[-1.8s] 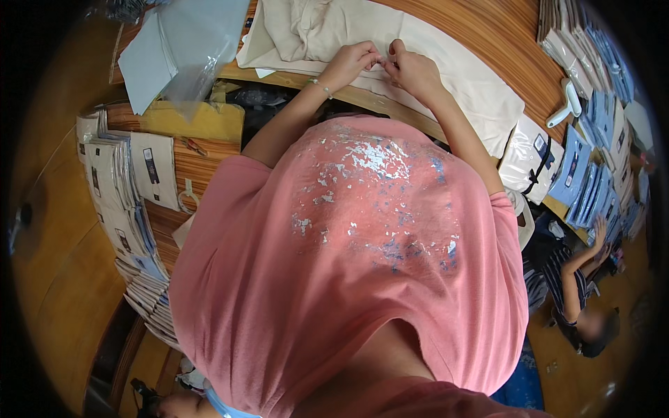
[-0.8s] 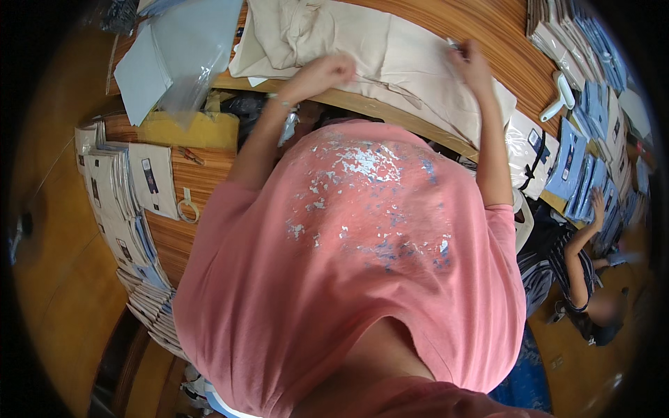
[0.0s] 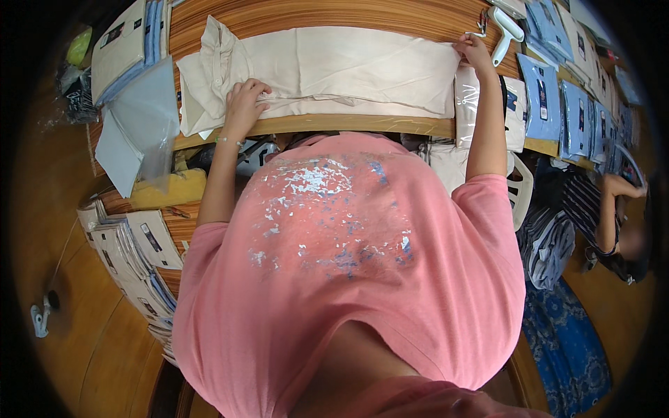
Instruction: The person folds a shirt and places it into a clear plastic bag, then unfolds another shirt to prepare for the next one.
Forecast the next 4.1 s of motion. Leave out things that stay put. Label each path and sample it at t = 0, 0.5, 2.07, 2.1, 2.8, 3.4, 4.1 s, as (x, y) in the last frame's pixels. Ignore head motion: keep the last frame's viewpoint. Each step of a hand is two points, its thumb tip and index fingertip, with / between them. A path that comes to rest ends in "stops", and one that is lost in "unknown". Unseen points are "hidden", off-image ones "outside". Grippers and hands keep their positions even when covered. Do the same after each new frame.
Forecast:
cream shirt with hang tags: (324, 71) (318, 71) (299, 70) (301, 69) (319, 73) stops
left hand: (266, 105)/(267, 93) (266, 106)/(268, 92) (225, 68)/(219, 74) (221, 69)/(214, 72) (352, 90)/(356, 62) (351, 90)/(355, 62) (369, 86)/(379, 63)
right hand: (453, 45)/(458, 40) (431, 80)/(434, 70) (359, 50)/(359, 41) (367, 52)/(368, 44) (444, 90)/(455, 86) (460, 44)/(465, 47) (438, 85)/(445, 72)

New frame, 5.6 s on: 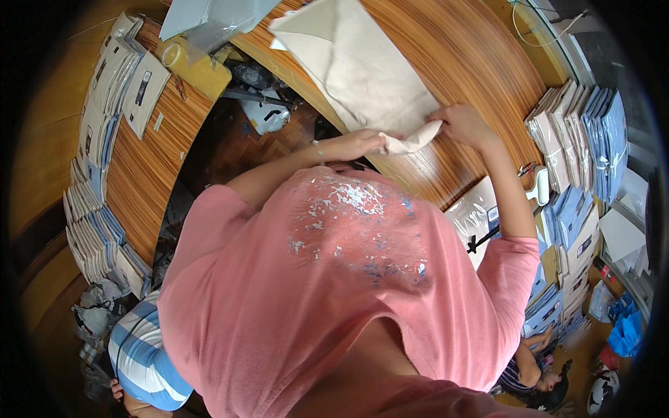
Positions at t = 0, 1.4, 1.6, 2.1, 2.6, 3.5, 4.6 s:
cream shirt with hang tags: (366, 78) (395, 89) (396, 89) (398, 90) (399, 91) (403, 80) (406, 118)
left hand: (382, 142)/(391, 133) (356, 42)/(360, 37) (357, 40)/(362, 34) (360, 32)/(361, 30) (365, 30)/(364, 38) (375, 27)/(369, 23) (350, 115)/(343, 112)
right hand: (445, 128)/(435, 122) (448, 64)/(441, 56) (446, 65)/(444, 55) (449, 61)/(449, 54) (453, 57)/(451, 54) (445, 50)/(450, 54) (406, 180)/(413, 178)

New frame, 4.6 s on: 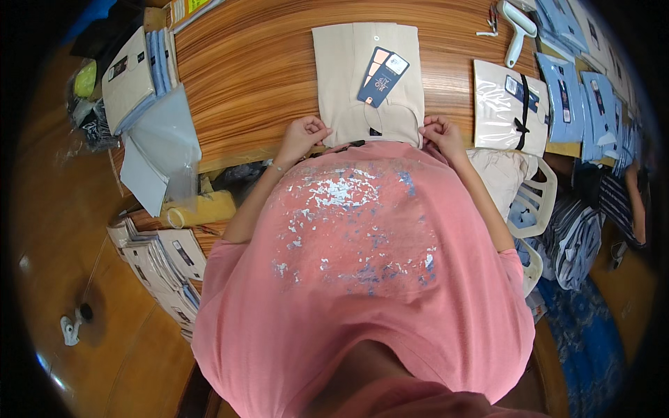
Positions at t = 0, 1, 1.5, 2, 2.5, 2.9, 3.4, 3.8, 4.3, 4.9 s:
cream shirt with hang tags: (369, 84) (371, 86) (365, 83) (356, 92) (357, 76) stops
clear plastic bag: hidden hidden hidden (175, 134) (172, 131) (169, 134) (163, 136) (163, 136) (155, 166) (100, 223)
left hand: (331, 129)/(325, 132) (373, 81)/(366, 76) (327, 86)/(317, 76) (188, 158)/(184, 163) (193, 150)/(189, 152) (166, 154)/(167, 154) (185, 149)/(185, 144) (183, 162)/(180, 165) (147, 187)/(147, 188) (64, 237)/(67, 237)
right hand: (421, 129)/(425, 121) (408, 79)/(416, 79) (399, 86)/(405, 60) (338, 66)/(334, 51) (192, 147)/(177, 140) (202, 148)/(185, 140) (207, 144)/(191, 142) (205, 144)/(190, 143) (206, 140)/(189, 140) (199, 135)/(184, 136)

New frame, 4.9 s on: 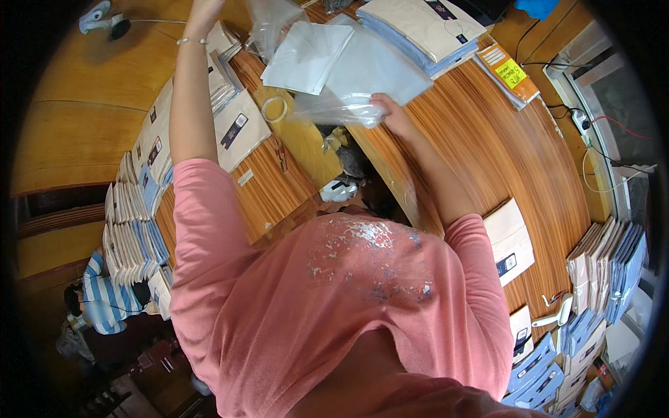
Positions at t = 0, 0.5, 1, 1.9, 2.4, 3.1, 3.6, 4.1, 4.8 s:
clear plastic bag: (270, 26) (367, 83) (501, 132) (527, 185) (527, 184) (524, 202) (525, 173) (516, 172) (518, 184)
left hand: outside (441, 1)/outside (522, 49)/(527, 47) (502, 175)/(524, 125) (524, 121)/(524, 91) (528, 118)/(536, 108) (508, 103)/(512, 95) (500, 96)/(505, 89) (509, 108)/(509, 107)
right hand: (377, 115)/(371, 98) (383, 86)/(391, 75) (528, 173)/(528, 170) (561, 216)/(562, 207) (565, 217)/(569, 210) (581, 231)/(587, 227) (569, 207)/(571, 199) (564, 205)/(570, 197) (570, 214)/(572, 204)

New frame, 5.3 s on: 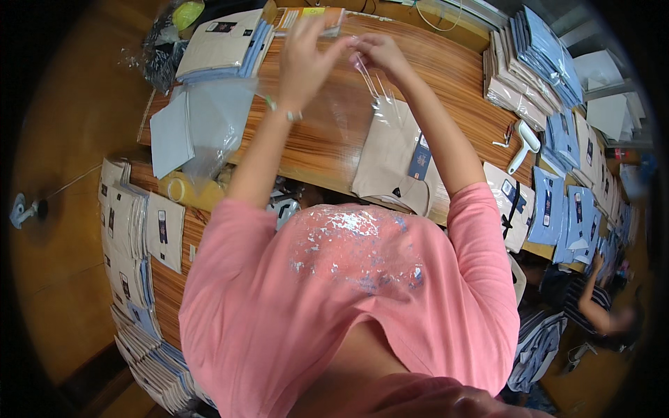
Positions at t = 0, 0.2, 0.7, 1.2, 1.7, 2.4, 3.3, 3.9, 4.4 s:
cream shirt with hang tags: (396, 156) (395, 153) (400, 155) (400, 155) (400, 155) (400, 155) (398, 155) (403, 121) (408, 119)
clear plastic bag: (350, 94) (356, 51) (419, 66) (416, 74) (413, 81) (407, 117) (395, 158) (399, 131) (403, 123)
left hand: (360, 49)/(354, 35) (379, 120)/(383, 125) (381, 79)/(386, 79) (381, 89)/(377, 87) (383, 105)/(382, 101) (367, 152)/(367, 145) (350, 189)/(349, 185) (391, 177)/(397, 149) (386, 149)/(388, 123)
right hand: (351, 42)/(348, 43) (400, 38)/(395, 37) (453, 104)/(452, 102) (443, 120)/(444, 121) (445, 122)/(444, 119) (434, 171)/(436, 171) (420, 213)/(422, 218) (416, 171)/(416, 174) (409, 164)/(406, 145)

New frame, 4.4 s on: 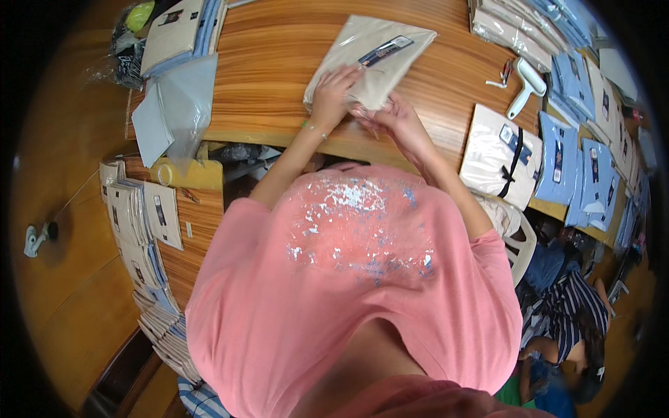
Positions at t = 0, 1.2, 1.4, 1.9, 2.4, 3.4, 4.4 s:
cream shirt with hang tags: (370, 63) (361, 52) (356, 50) (360, 47) (361, 51) (365, 71) (363, 68)
clear plastic bag: (368, 68) (366, 64) (362, 61) (365, 59) (364, 63) (362, 82) (360, 88)
left hand: (356, 98)/(353, 70) (352, 121)/(364, 108) (357, 117)/(366, 101) (365, 119)/(370, 98) (357, 127)/(358, 105) (367, 114)/(387, 103) (365, 115)/(384, 100)
right hand: (374, 113)/(372, 92) (369, 94)/(365, 81) (372, 89)/(365, 71) (371, 87)/(365, 73) (373, 90)/(369, 76) (323, 131)/(322, 126) (362, 148)/(360, 142)

